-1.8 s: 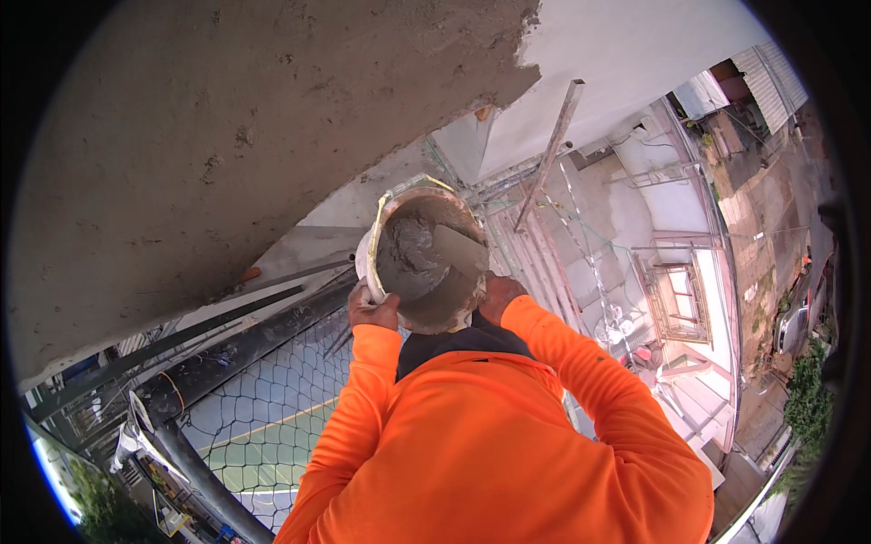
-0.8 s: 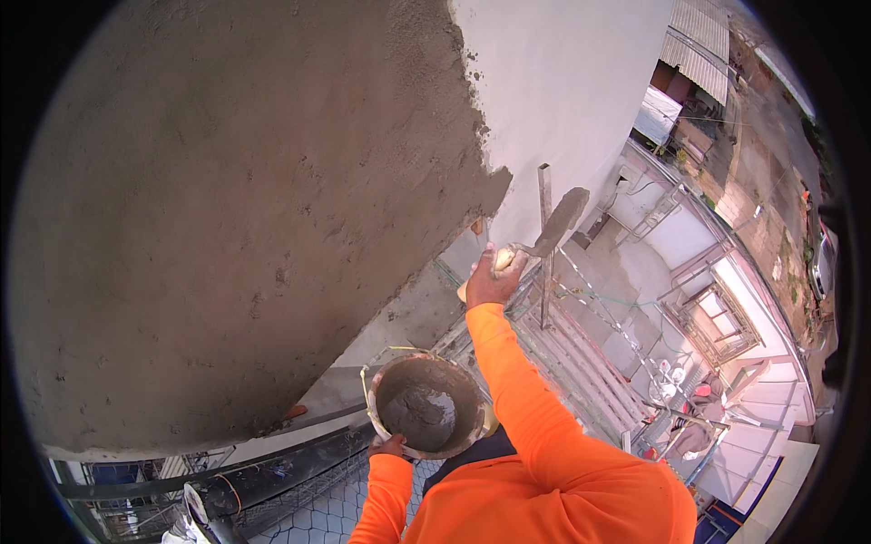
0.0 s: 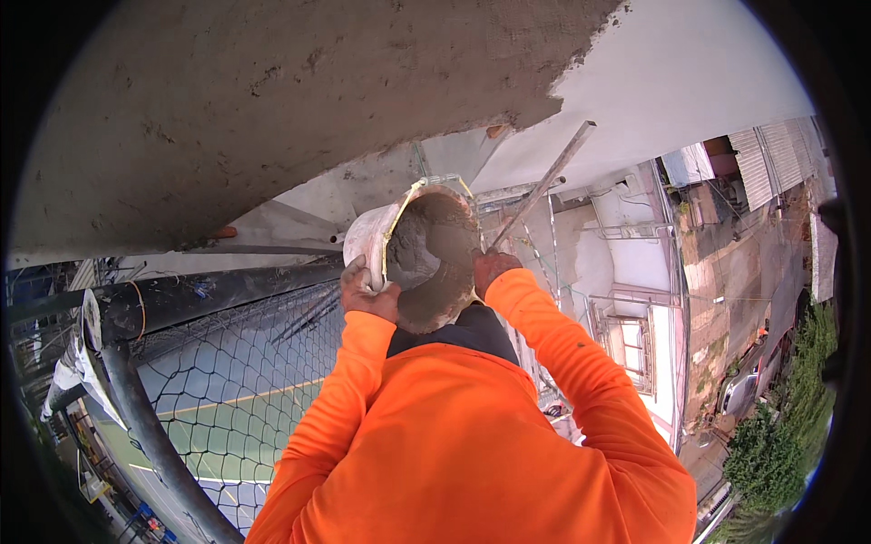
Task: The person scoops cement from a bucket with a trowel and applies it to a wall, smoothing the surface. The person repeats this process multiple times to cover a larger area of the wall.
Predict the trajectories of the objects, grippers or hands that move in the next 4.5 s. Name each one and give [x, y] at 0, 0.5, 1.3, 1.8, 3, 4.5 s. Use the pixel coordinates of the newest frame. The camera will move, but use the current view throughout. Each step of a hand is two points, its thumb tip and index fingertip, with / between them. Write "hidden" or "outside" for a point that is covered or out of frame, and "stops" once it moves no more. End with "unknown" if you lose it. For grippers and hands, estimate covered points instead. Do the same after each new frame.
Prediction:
cement-stained plastic bucket: [419, 256] [444, 235] [442, 239] [434, 254] [451, 242] [451, 246]
wooden-handled metal trowel: [460, 256] [491, 243] [521, 215] [474, 256] [472, 243] [471, 245]
left hand: [385, 282]/[372, 263] [409, 271]/[406, 266] [428, 274]/[406, 262] [409, 291]/[402, 282] [418, 278]/[403, 261] [431, 289]/[414, 276]
right hand: [479, 282]/[483, 260] [524, 259]/[524, 237] [558, 213]/[554, 202] [504, 271]/[507, 249] [500, 250]/[497, 235] [500, 253]/[500, 236]

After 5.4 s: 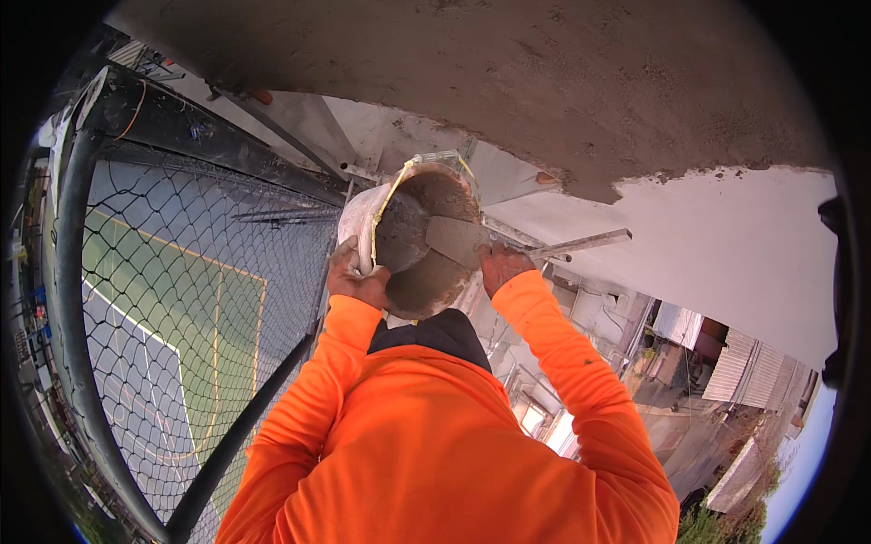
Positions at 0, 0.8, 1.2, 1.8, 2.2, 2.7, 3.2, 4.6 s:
cement-stained plastic bucket: [416, 238] [402, 246] [414, 240] [449, 245] [444, 243] [456, 244] [424, 241] [391, 251]
wooden-handled metal trowel: [471, 248] [515, 189] [498, 214] [473, 258] [647, 106] [492, 244] [432, 262] [405, 256]
left hand: [382, 270]/[363, 246] [361, 275]/[359, 265] [375, 266]/[362, 249] [406, 267]/[405, 256] [400, 271]/[398, 259] [413, 258]/[405, 226] [372, 247]/[371, 239] [332, 255]/[337, 234]
right hand: [488, 264]/[488, 249] [538, 186]/[545, 200] [531, 246]/[535, 229] [496, 279]/[507, 263] [663, 134]/[665, 145] [504, 280]/[505, 267] [432, 296]/[445, 292] [383, 273]/[386, 282]

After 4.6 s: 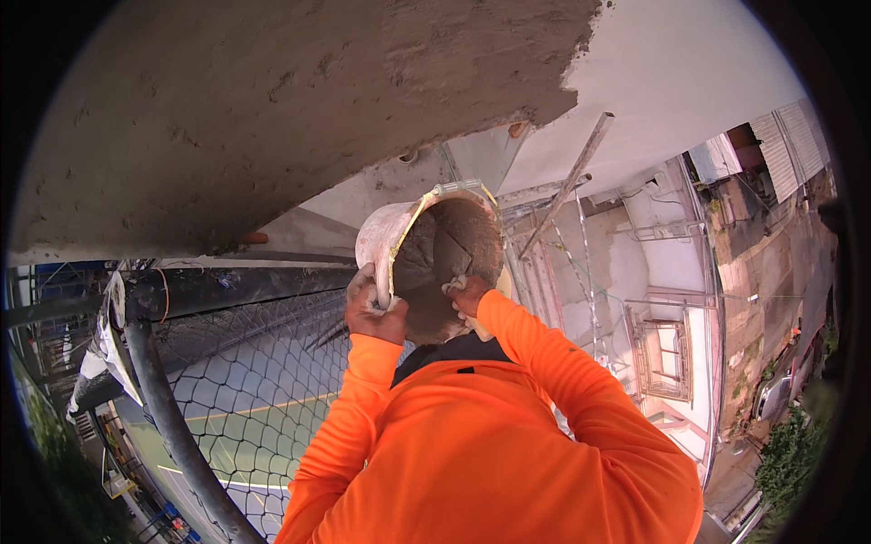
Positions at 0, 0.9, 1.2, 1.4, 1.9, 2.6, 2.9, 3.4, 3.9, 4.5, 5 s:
cement-stained plastic bucket: [434, 262] [407, 282] [402, 272] [417, 270] [459, 260] [411, 289] [400, 282] [436, 276] [432, 275] [394, 293] [440, 278]
wooden-handled metal trowel: [453, 265] [670, 39] [428, 229] [471, 267] [470, 290] [633, 62] [428, 239] [445, 288] [496, 247] [414, 223] [451, 292]
left hand: [392, 299]/[384, 280] [371, 313]/[367, 312] [366, 310]/[362, 301] [378, 310]/[368, 298] [417, 301]/[413, 297] [378, 320]/[373, 316] [374, 323]/[369, 316] [401, 316]/[391, 299] [400, 308]/[395, 307] [364, 332]/[360, 327] [407, 311]/[387, 288]
right hand: [446, 289]/[454, 296] [616, 2]/[648, 17] [448, 270]/[453, 246] [483, 308]/[494, 290] [489, 326]/[493, 329] [541, 5]/[568, 12] [436, 290]/[441, 272] [448, 310]/[455, 317] [510, 303]/[490, 297] [427, 275]/[432, 247] [452, 321]/[462, 322]

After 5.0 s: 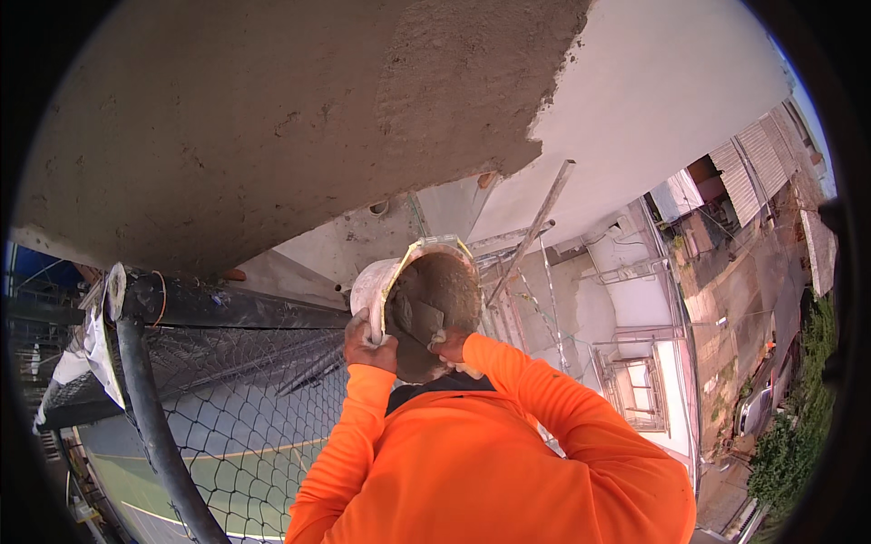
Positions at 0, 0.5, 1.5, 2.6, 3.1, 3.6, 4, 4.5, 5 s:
cement-stained plastic bucket: [419, 307] [437, 299] [422, 273] [421, 285] [378, 305] [416, 289] [429, 282] [391, 303] [366, 314]
wooden-handled metal trowel: [427, 325] [446, 324] [521, 189] [493, 244] [653, 17] [459, 286] [415, 314] [597, 132] [414, 142]
left hand: [389, 338]/[371, 316] [398, 323]/[394, 317] [386, 301]/[383, 297] [387, 305]/[381, 304] [350, 334]/[344, 334] [380, 318]/[373, 305] [386, 312]/[381, 296] [357, 335]/[352, 333] [342, 348]/[338, 343]
right hand: [429, 352]/[438, 353] [457, 351]/[461, 359] [530, 238]/[534, 216] [510, 286]/[500, 287] [602, 22]/[627, 26] [470, 326]/[479, 310] [431, 337]/[431, 339] [586, 223]/[564, 184] [431, 208]/[437, 179]

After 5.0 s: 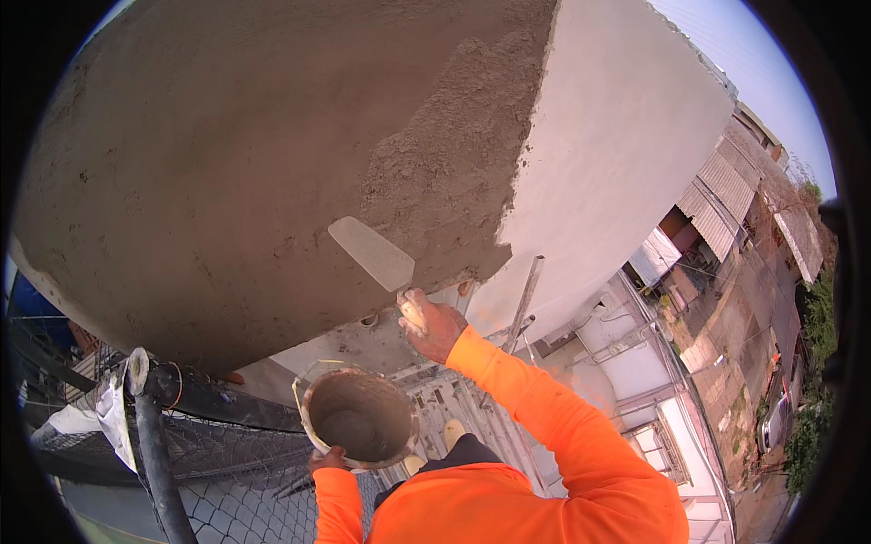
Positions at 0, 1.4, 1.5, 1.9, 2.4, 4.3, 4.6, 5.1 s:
cement-stained plastic bucket: [359, 418] [414, 388] [405, 389] [374, 412] [379, 415] [383, 415] [411, 399] [419, 383]
wooden-handled metal trowel: [389, 269] [427, 417] [427, 399] [649, 173] [415, 398] [406, 407] [422, 404] [429, 398]
left hand: [339, 447]/[335, 443] [382, 416]/[377, 411] [375, 416]/[370, 414] [351, 441]/[345, 438] [353, 443]/[348, 439] [361, 442]/[353, 437] [389, 421]/[372, 407] [382, 408]/[378, 406]
right hand: [407, 324]/[411, 299] [438, 439]/[443, 441] [443, 419]/[440, 424] [552, 169]/[571, 162] [426, 431]/[430, 410] [420, 436]/[424, 419] [417, 429]/[423, 427] [449, 417]/[437, 422]

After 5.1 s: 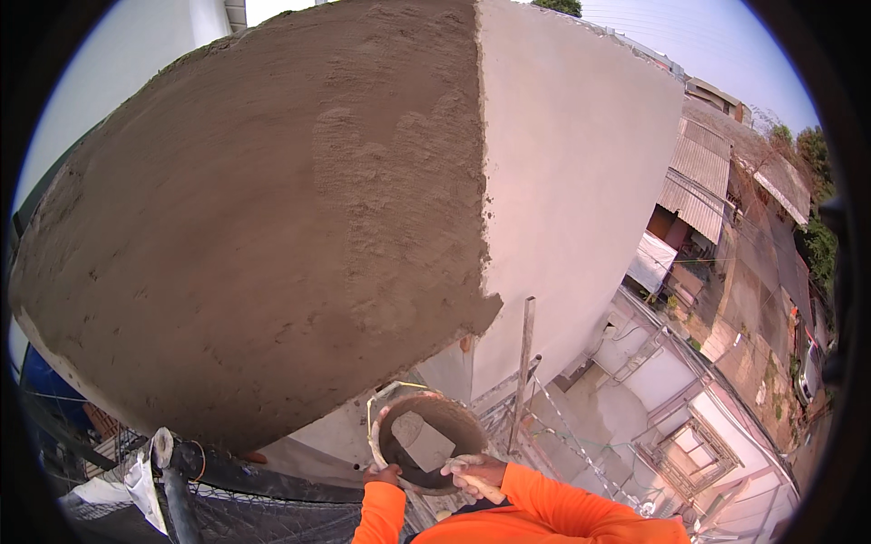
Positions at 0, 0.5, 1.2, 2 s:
cement-stained plastic bucket: [427, 441] [398, 461] [415, 443] [426, 426]
wooden-handled metal trowel: [433, 452] [633, 184] [453, 429] [469, 362]
left hand: [395, 468]/[392, 467] [374, 486]/[371, 486] [388, 470]/[378, 458] [401, 454]/[395, 453]
right hand: [453, 466]/[445, 473] [540, 199]/[566, 185] [471, 458]/[471, 443] [496, 388]/[481, 388]

